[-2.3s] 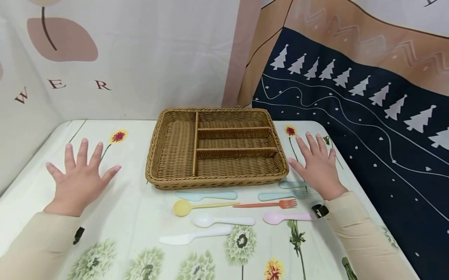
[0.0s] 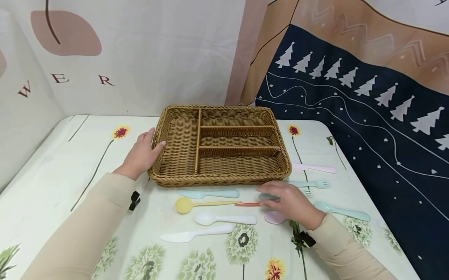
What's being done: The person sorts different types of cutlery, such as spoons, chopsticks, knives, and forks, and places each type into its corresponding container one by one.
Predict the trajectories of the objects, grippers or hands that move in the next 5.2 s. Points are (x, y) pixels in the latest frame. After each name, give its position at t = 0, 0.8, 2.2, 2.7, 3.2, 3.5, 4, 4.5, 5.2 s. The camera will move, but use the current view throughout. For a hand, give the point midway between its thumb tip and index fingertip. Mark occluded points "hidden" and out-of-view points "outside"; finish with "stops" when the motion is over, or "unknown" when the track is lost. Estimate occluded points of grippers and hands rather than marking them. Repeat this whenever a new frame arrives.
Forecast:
orange plastic fork: (260, 204) (264, 204) (263, 189) (261, 173) (253, 163) (248, 158) (242, 157) (236, 161) (235, 166)
right hand: (253, 198) (256, 205) (255, 190) (254, 174) (247, 165) (242, 160) (235, 159) (228, 163) (226, 167)

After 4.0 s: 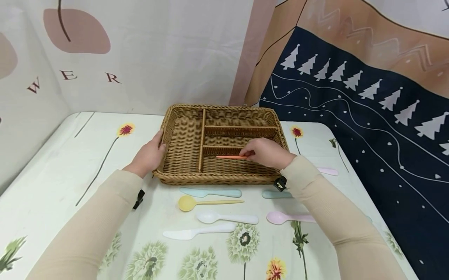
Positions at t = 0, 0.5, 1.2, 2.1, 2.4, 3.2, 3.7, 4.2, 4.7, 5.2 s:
orange plastic fork: (245, 157) (240, 160) (238, 166) stops
right hand: (238, 159) (231, 162) (229, 166) (232, 156) (241, 148) (270, 151) (280, 163) (282, 175) (282, 188) (280, 192)

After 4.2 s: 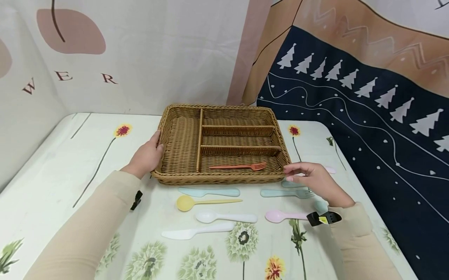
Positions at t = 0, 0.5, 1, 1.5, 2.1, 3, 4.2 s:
light blue plastic fork: (286, 193) (286, 193) (286, 193) (284, 192) (284, 193) (274, 179) (248, 154)
right hand: (279, 173) (279, 186) (278, 190) (275, 193) (276, 194) (267, 180) (239, 155)

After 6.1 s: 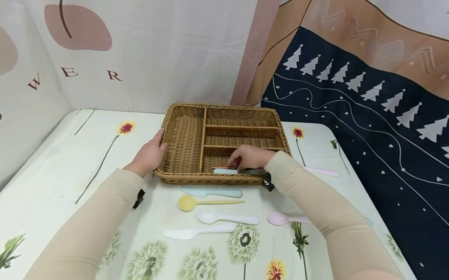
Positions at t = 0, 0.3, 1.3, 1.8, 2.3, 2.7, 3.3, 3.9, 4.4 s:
right hand: (226, 169) (227, 164) (262, 146) (278, 150) (292, 158) (296, 163) (296, 175) (294, 186) (295, 189)

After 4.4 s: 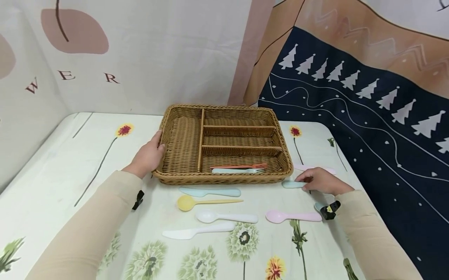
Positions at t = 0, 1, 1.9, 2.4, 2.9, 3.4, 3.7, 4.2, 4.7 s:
light blue plastic fork: (305, 184) (320, 164) (292, 146) (272, 146) (250, 151) (236, 160) (232, 162) (229, 169) (228, 170)
right hand: (293, 187) (311, 165) (282, 148) (261, 147) (242, 153) (229, 162) (225, 166) (222, 171) (221, 170)

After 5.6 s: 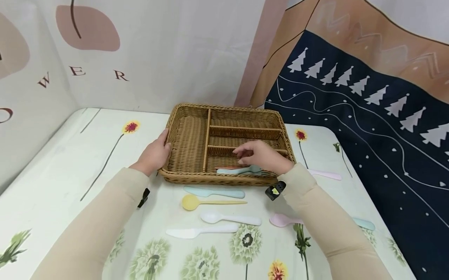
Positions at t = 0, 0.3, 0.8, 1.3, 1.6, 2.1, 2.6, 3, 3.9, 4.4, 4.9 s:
white plastic spoon: (230, 218) (230, 218) (230, 218) (230, 218) (230, 218) (230, 218) (228, 217) (228, 215) (233, 188) (237, 163) (244, 145)
right hand: (230, 158) (231, 159) (226, 177) (222, 197) (219, 205) (220, 216) (219, 219) (221, 217) (224, 189) (228, 163) (234, 146)

